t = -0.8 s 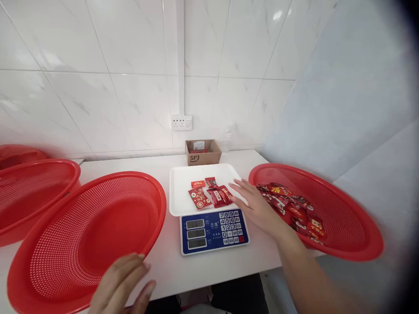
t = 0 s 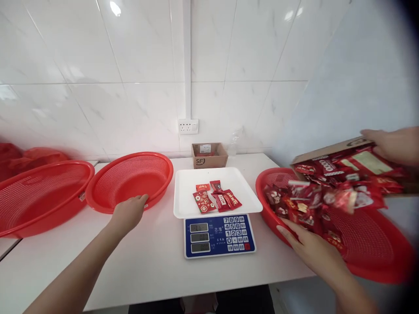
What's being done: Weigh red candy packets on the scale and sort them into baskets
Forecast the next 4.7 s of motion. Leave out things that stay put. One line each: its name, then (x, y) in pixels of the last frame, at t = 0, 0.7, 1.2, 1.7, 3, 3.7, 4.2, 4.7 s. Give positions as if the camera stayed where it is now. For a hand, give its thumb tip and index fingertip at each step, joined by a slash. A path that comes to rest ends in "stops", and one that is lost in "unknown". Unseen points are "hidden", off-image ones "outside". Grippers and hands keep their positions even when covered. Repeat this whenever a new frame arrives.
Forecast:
red candy packet with circle pattern: (204, 201) (208, 205) (170, 198) (135, 192) stops
small dark red candy packet: (215, 185) (215, 185) (215, 185) (214, 187) hidden (126, 203) stops
red candy packet with white label: (221, 201) (221, 201) (221, 201) hidden hidden (212, 199) (206, 196) (151, 178)
red candy packet with lettering: (231, 199) (231, 199) (231, 199) hidden (224, 194) (219, 197) (219, 199) (228, 193)
left hand: (143, 204)/(145, 205) (203, 204)/(216, 206) (165, 177)/(166, 178) (208, 190)/(212, 188) (182, 176)/(192, 174) (213, 189)/(213, 192) (213, 192)/(208, 194) (154, 177)/(155, 175)
right hand: (281, 226)/(279, 219) (280, 225)/(278, 219) (276, 221)/(275, 212) (215, 206)/(211, 195) (221, 206)/(211, 198) (212, 192)/(211, 172) (212, 196)/(210, 196) (229, 197)/(227, 192)

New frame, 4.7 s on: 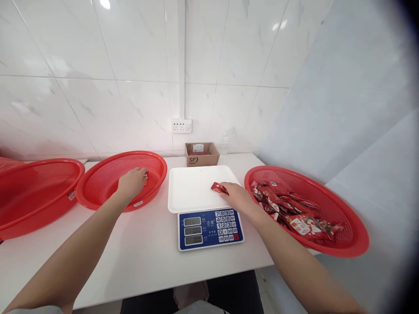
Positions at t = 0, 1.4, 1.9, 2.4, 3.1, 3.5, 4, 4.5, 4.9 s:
red candy packet with white label: (145, 175) (137, 194) stops
narrow red candy packet with white characters: hidden hidden hidden hidden (238, 182) (190, 187) stops
red and white candy packet: hidden hidden hidden hidden (243, 182) (210, 188) (210, 187) (214, 192) (214, 192)
left hand: (148, 174)/(149, 173) (156, 207)/(159, 206) (159, 214)/(161, 211) (162, 214)/(163, 211) (161, 213)/(163, 212) (160, 213)/(162, 211) (154, 206)/(151, 197) (158, 208)/(151, 195) (158, 207)/(155, 197)
right hand: (220, 192)/(218, 188) (271, 212)/(265, 195) (272, 205)/(265, 197) unknown

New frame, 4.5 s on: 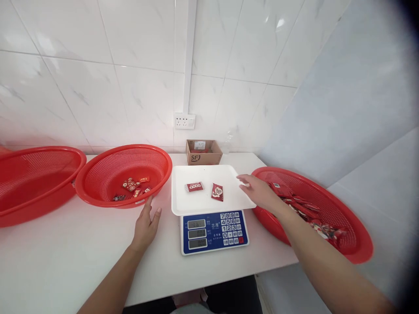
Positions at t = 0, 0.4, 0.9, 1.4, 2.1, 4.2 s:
red and white candy packet: (217, 192) (217, 192) (217, 192) (217, 192) (199, 199) (201, 197)
left hand: (159, 209)/(152, 194) (160, 208)/(156, 197) (159, 208)/(158, 200) (159, 209)/(160, 202) (158, 208)/(159, 204) (159, 208)/(161, 206)
right hand: (242, 185)/(235, 179) (271, 213)/(260, 210) (266, 211)/(257, 209) (274, 207)/(264, 203) (206, 203)/(200, 190) unknown

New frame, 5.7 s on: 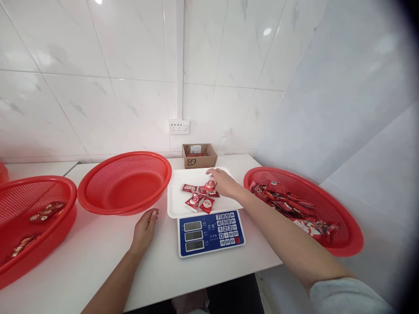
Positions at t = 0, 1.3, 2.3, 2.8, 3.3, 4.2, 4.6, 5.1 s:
red plastic basket: (125, 182) (127, 175) stops
red and white candy packet: (194, 201) (194, 201) (194, 186) (178, 189) (181, 192) (153, 173) stops
red candy packet with round logo: (206, 204) (206, 204) (206, 204) (206, 204) (206, 204) (206, 204) (206, 198) (156, 169)
left hand: (156, 212)/(159, 211) (149, 197)/(155, 194) (192, 185)/(195, 179) (182, 180)/(182, 183) (186, 194)/(186, 190) (203, 194)/(203, 191) (206, 202)/(212, 196) (159, 169)/(162, 171)
right hand: (217, 185)/(206, 175) (266, 219)/(263, 209) (264, 214)/(261, 207) (264, 214)/(260, 206) (250, 210)/(247, 197) (241, 203)/(237, 194) stops

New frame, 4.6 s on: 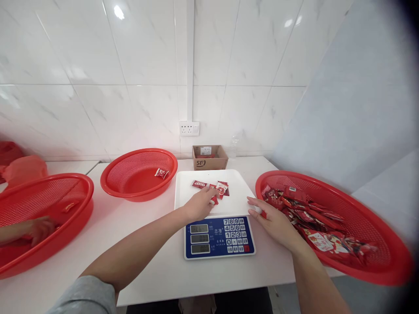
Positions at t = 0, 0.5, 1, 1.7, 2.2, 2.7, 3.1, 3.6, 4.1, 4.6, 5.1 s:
square red candy packet with white emblem: (223, 188) (223, 188) (223, 188) (223, 188) (223, 188) (223, 188) (226, 188) (233, 204) (211, 201) (208, 202) (176, 200)
red candy packet with round logo: (213, 201) (164, 169) (137, 177) stops
small red and white candy packet: (220, 191) (220, 191) (219, 190) (218, 190) (183, 184) (154, 179) stops
tiny red candy packet: (211, 187) (211, 187) (211, 187) (211, 187) (211, 187) (217, 185) (220, 192) (226, 202) (157, 176) (144, 176) (144, 176)
left hand: (213, 205)/(220, 199) (167, 169)/(170, 171) (221, 190)/(215, 189) (212, 193)/(219, 190) (176, 174)/(179, 174) (214, 187)/(219, 190) (230, 188)/(222, 185) (237, 211)/(229, 206) (161, 167)/(158, 175) (206, 200)/(206, 210) (176, 196)/(170, 202)
right hand: (250, 209)/(246, 199) (250, 209)/(246, 200) (251, 209)/(247, 199) (251, 210)/(247, 199) (251, 210)/(246, 200) (251, 210)/(246, 200) (250, 210)/(246, 200) (240, 202)/(235, 198) (217, 193)/(217, 199) (211, 194)/(211, 201) (201, 190)/(197, 186)

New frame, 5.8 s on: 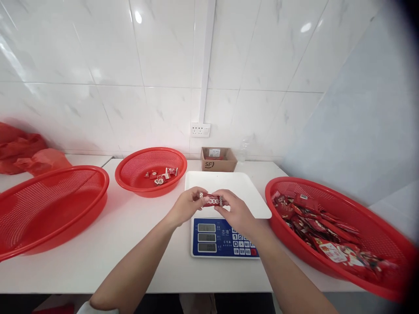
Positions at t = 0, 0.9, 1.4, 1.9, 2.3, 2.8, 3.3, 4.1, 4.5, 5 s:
narrow red candy packet with white characters: (212, 200) (166, 173) hidden hidden hidden hidden hidden hidden hidden hidden
bunch of red candy packets: hidden hidden hidden hidden (289, 211) (289, 202) (250, 185) (225, 189) (223, 189) (222, 193)
left hand: (209, 196)/(207, 193) (168, 177)/(168, 170) (167, 203)/(167, 203) (172, 206)/(171, 207) (173, 206)/(173, 207) stops
right hand: (217, 206)/(212, 196) (253, 204)/(248, 202) (295, 233)/(285, 222) unknown

